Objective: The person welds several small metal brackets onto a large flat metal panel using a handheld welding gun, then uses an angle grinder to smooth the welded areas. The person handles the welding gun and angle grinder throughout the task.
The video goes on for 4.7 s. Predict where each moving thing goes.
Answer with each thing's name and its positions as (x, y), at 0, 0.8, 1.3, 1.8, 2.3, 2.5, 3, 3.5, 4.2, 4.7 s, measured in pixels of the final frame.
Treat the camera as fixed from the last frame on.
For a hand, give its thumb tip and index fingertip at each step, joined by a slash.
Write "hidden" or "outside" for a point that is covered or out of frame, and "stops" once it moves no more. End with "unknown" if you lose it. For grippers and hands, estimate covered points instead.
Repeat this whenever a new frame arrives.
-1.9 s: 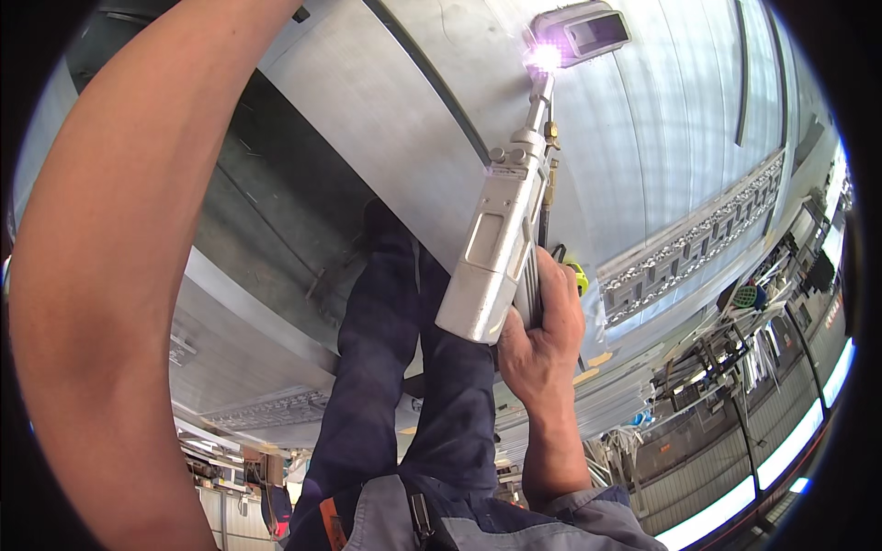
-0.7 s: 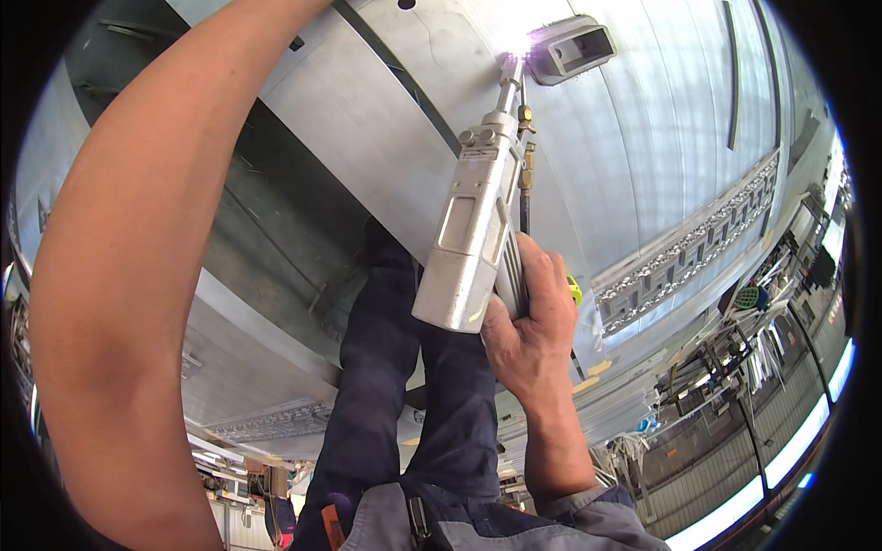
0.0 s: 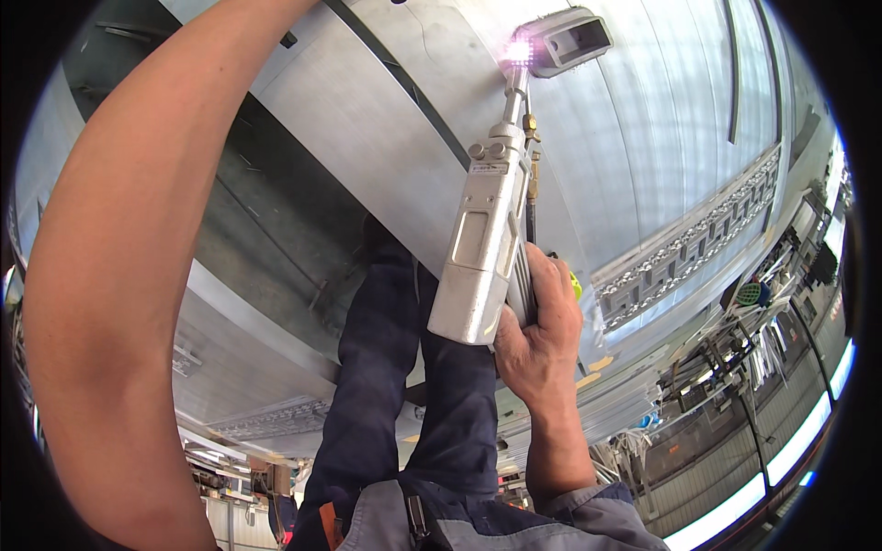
silver handheld welding gun with hose: (489, 227) (502, 250) (661, 283) hidden hidden hidden hidden hidden hidden hidden
right hand: (481, 307)/(518, 245) (499, 327)/(528, 262) (653, 377)/(620, 331) unknown

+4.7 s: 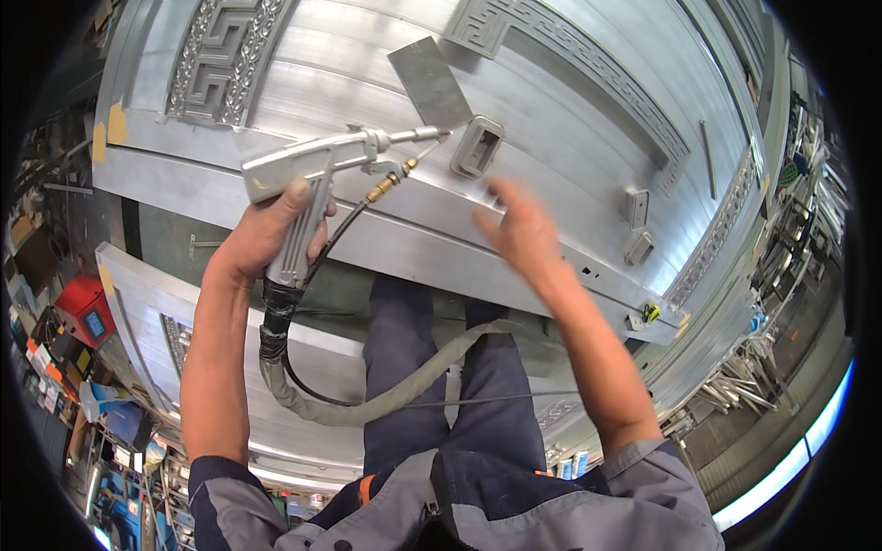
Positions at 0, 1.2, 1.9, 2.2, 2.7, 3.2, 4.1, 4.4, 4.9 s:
silver handheld welding gun with hose: (317, 165) (353, 146) (361, 133) (361, 133) (356, 138) (351, 147) (348, 163) (348, 170) (347, 182)
left hand: (304, 176)/(326, 209) (345, 156)/(363, 176) (362, 142)/(373, 173) (360, 141)/(371, 166) (357, 152)/(366, 178) (356, 164)/(364, 187) (355, 179)/(362, 201) (359, 193)/(363, 201) (360, 203)/(357, 228)
right hand: (471, 216)/(487, 188) (488, 145)/(512, 177) (484, 144)/(515, 179) (481, 144)/(511, 178) (485, 145)/(511, 178) (482, 143)/(513, 178) (488, 139)/(515, 178) (536, 169)/(525, 188) (526, 194)/(521, 192)

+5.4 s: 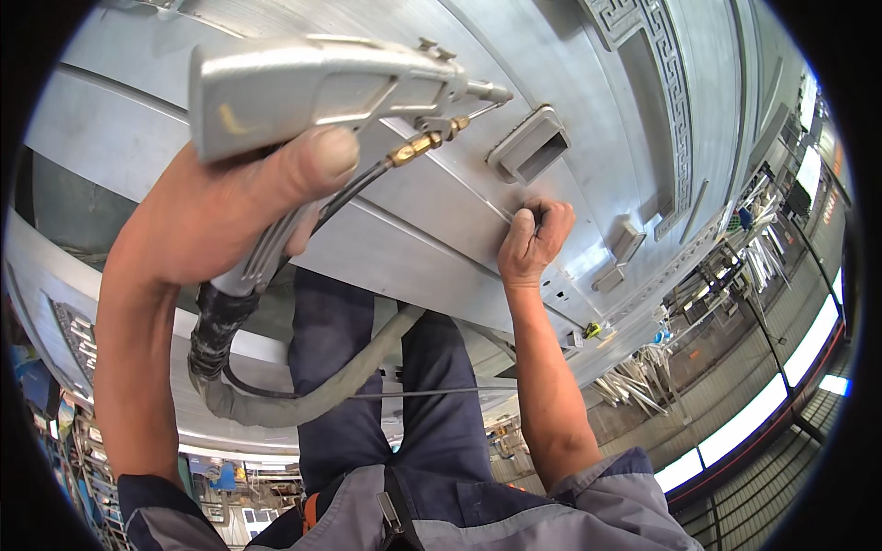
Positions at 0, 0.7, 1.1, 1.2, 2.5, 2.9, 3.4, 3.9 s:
silver handheld welding gun with hose: (333, 90) (401, 74) (401, 73) (399, 72) (380, 114) (369, 133) (362, 154) (350, 180)
left hand: (370, 155)/(342, 168) (422, 124)/(389, 137) (423, 126)/(382, 143) (422, 128)/(380, 144) (418, 169)/(369, 197) (409, 190)/(361, 206) (406, 219)/(349, 228) (383, 251)/(345, 200)
right hand: (525, 210)/(530, 210) (498, 210)/(523, 206) stops

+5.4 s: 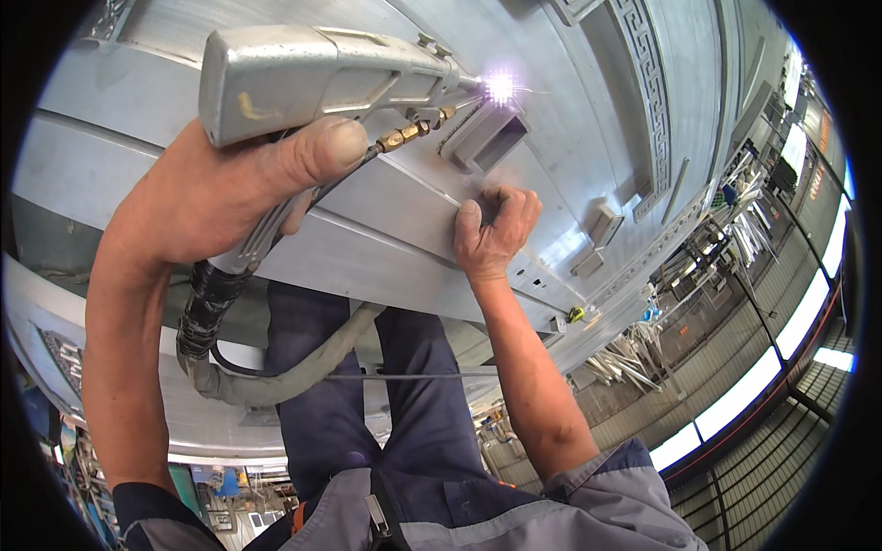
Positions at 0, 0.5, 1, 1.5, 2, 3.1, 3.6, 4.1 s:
silver handheld welding gun with hose: (338, 80) (328, 97) (313, 119) (302, 140) (292, 163) (309, 109) (330, 81) (336, 79)
left hand: (382, 132)/(332, 170) (379, 158)/(330, 182) (354, 186)/(316, 198) (340, 212)/(316, 159) (328, 235)/(299, 183) (344, 186)/(314, 166) (360, 145)/(326, 155) (378, 135)/(332, 166)

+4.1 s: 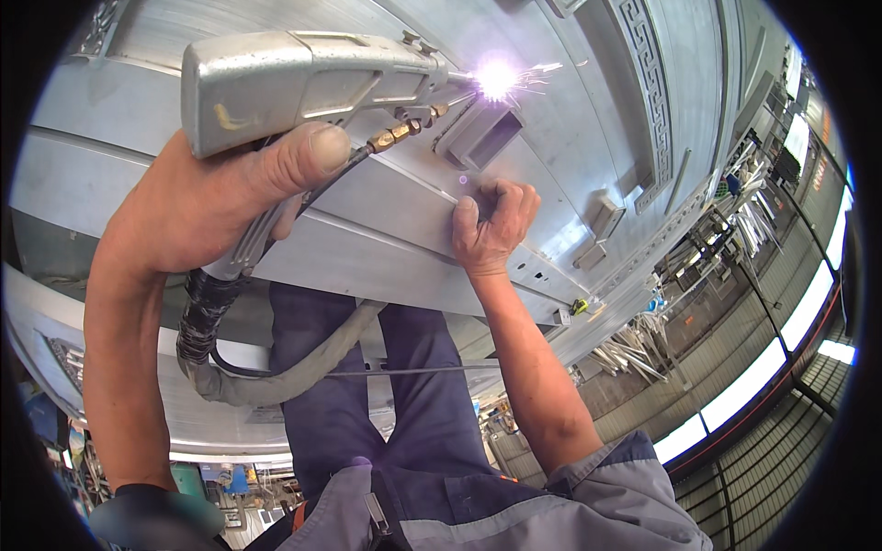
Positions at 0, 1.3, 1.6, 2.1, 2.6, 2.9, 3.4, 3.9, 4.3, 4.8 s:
silver handheld welding gun with hose: (320, 83) (289, 139) (282, 152) (259, 188) (301, 106) (312, 93) (315, 95) (303, 116) (296, 136) (288, 159)
left hand: (362, 139)/(322, 169) (320, 208)/(305, 182) (321, 225)/(301, 175) (270, 265)/(264, 202) (326, 179)/(308, 160) (339, 168)/(311, 163) (357, 161)/(317, 186) (348, 190)/(306, 198) (341, 207)/(314, 184) (327, 231)/(308, 172)

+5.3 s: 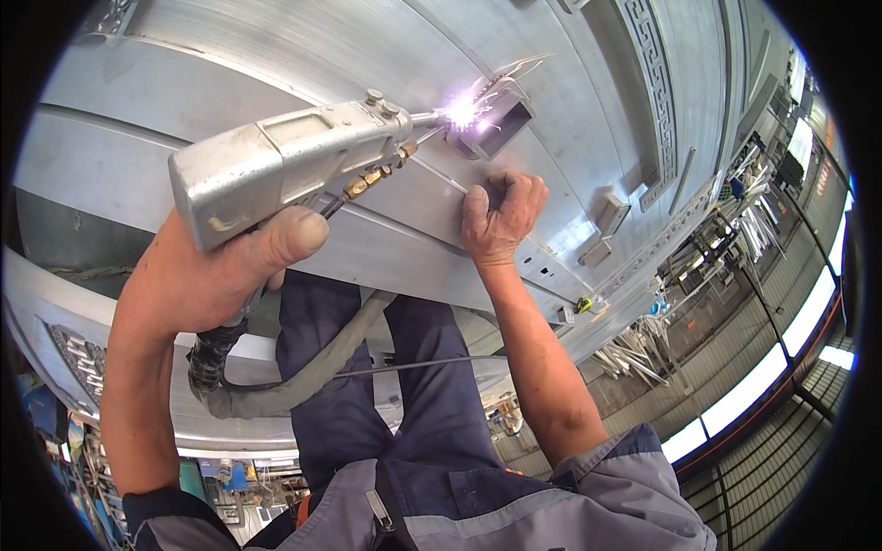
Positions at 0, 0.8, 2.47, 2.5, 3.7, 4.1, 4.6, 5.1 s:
silver handheld welding gun with hose: (298, 157) (292, 184) (687, 194) (694, 192) (453, 271) (432, 262) (435, 260) (444, 261)
left hand: (337, 228)/(312, 168) (325, 262)/(300, 190) (281, 119)/(202, 117) (284, 115)/(205, 113) (324, 95)/(236, 90) (310, 86)/(214, 91) (312, 80)/(215, 85) (319, 84)/(234, 83)
right hand: (467, 185)/(495, 177) (469, 186)/(495, 177) (710, 238)/(639, 210) (719, 237)/(644, 210) (468, 319)/(473, 272) (445, 307)/(455, 265) (444, 302)/(461, 261) (453, 303)/(468, 263)

